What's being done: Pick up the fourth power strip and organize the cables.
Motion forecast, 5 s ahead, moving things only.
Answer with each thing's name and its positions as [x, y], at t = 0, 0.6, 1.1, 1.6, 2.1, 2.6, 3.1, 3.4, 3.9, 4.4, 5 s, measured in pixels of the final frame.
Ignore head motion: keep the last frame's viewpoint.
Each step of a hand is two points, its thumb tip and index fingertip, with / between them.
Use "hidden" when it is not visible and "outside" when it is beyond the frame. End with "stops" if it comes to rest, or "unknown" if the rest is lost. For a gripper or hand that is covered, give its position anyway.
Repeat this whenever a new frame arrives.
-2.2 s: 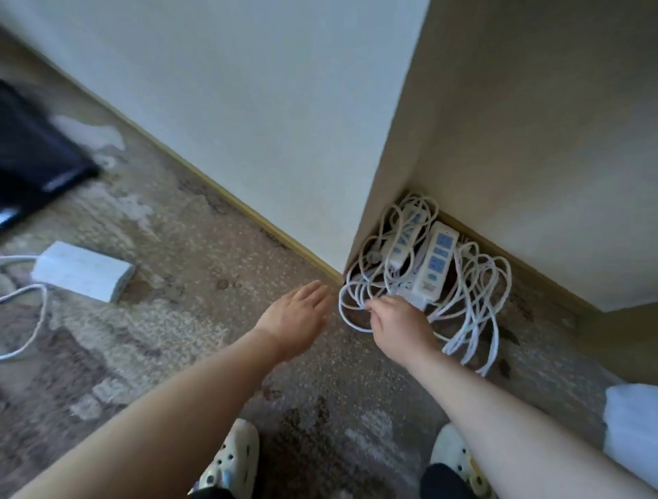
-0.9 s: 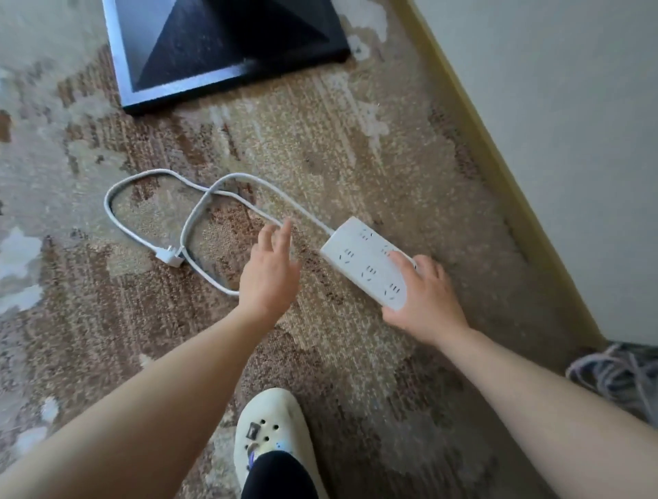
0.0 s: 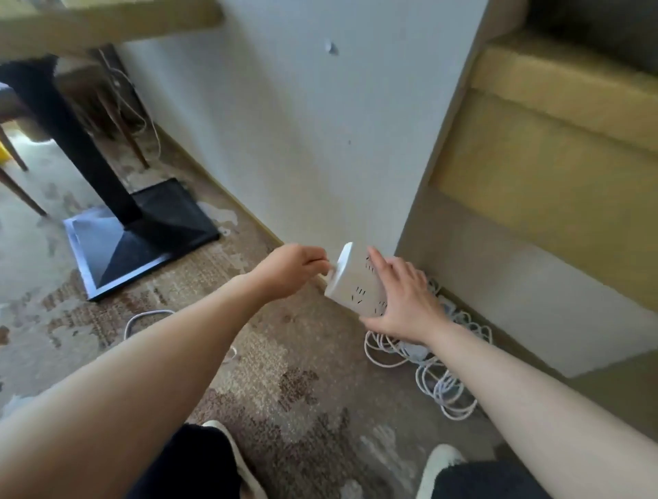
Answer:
white power strip: [370, 288] [556, 376] [473, 333] [431, 315] [434, 312] [436, 302] [450, 293] stops
white power cord with plug: [228, 350] [278, 367] [355, 325] [357, 337] [369, 333] [371, 331] [380, 327] [349, 311] [381, 303] [364, 293] [387, 284]
left hand: [331, 264]/[323, 276] [377, 302]/[381, 319] [350, 318]/[348, 326] [353, 334]/[351, 342] [365, 332]/[365, 340] [365, 331]/[370, 338] [380, 324]/[379, 322] [343, 312]/[343, 321] [371, 299]/[377, 309] [332, 305]/[336, 316] [360, 298]/[366, 306]
right hand: [358, 318]/[371, 245] [497, 389]/[512, 296] [461, 366]/[444, 312] [437, 342]/[412, 315] [415, 342]/[431, 318] [429, 332]/[431, 314] [386, 332]/[386, 336] [408, 319]/[407, 325] [400, 310]/[399, 314] [419, 299]/[420, 307] [435, 282]/[431, 296]

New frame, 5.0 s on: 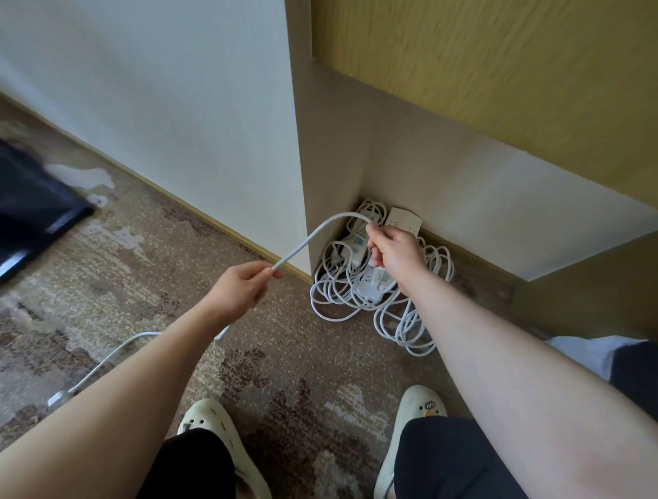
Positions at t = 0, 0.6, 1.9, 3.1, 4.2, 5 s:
white power cord with plug: [303, 244] [358, 251] [360, 283] [345, 262] [338, 249] [372, 223]
left hand: [271, 271]/[282, 281] [356, 281]/[349, 297] [273, 306]/[274, 318] [344, 283]/[322, 290] [269, 261]/[272, 279] [309, 257]/[321, 264]
right hand: [370, 223]/[367, 244] [377, 233]/[355, 244] [394, 216]/[372, 236] [341, 261]/[345, 266] [341, 252]/[347, 273] [372, 213]/[372, 242]

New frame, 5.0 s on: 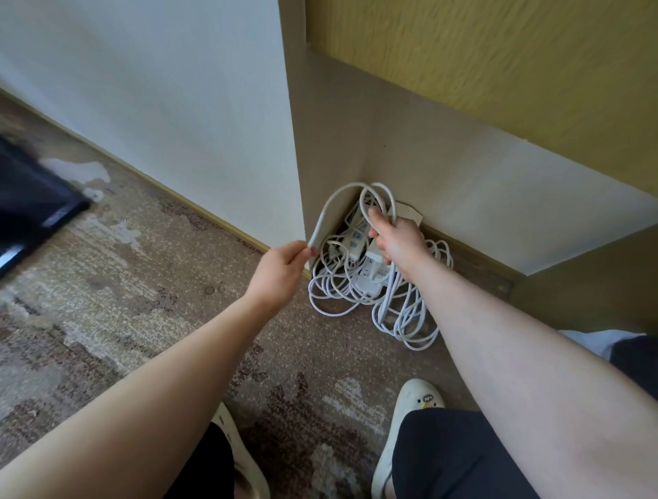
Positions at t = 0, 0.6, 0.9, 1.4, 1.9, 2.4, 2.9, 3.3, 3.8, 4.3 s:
white power strip: [403, 221] [403, 221] [403, 221] [403, 221] [403, 221] [403, 221] [403, 221] [403, 221] [396, 231] [391, 232]
white power cord with plug: [370, 216] [364, 247] [380, 236] [374, 242] [371, 244] [353, 243] [362, 239] [362, 239] [352, 238] [359, 239]
left hand: [306, 251]/[318, 258] [354, 269]/[344, 284] [317, 292]/[314, 302] [298, 275]/[298, 271] [312, 259]/[307, 247] [365, 229]/[354, 245] [355, 216]/[350, 227] [374, 227]/[355, 224] [357, 222]/[352, 220] [358, 214]/[356, 189]
right hand: [370, 207]/[370, 235] [350, 242]/[351, 247] [369, 223]/[372, 233] [352, 236]/[358, 233] [356, 247]/[358, 252] [351, 256]/[344, 242] [362, 268]/[372, 262] [364, 261]/[371, 263] [389, 249]/[384, 250] [380, 280]/[380, 253]

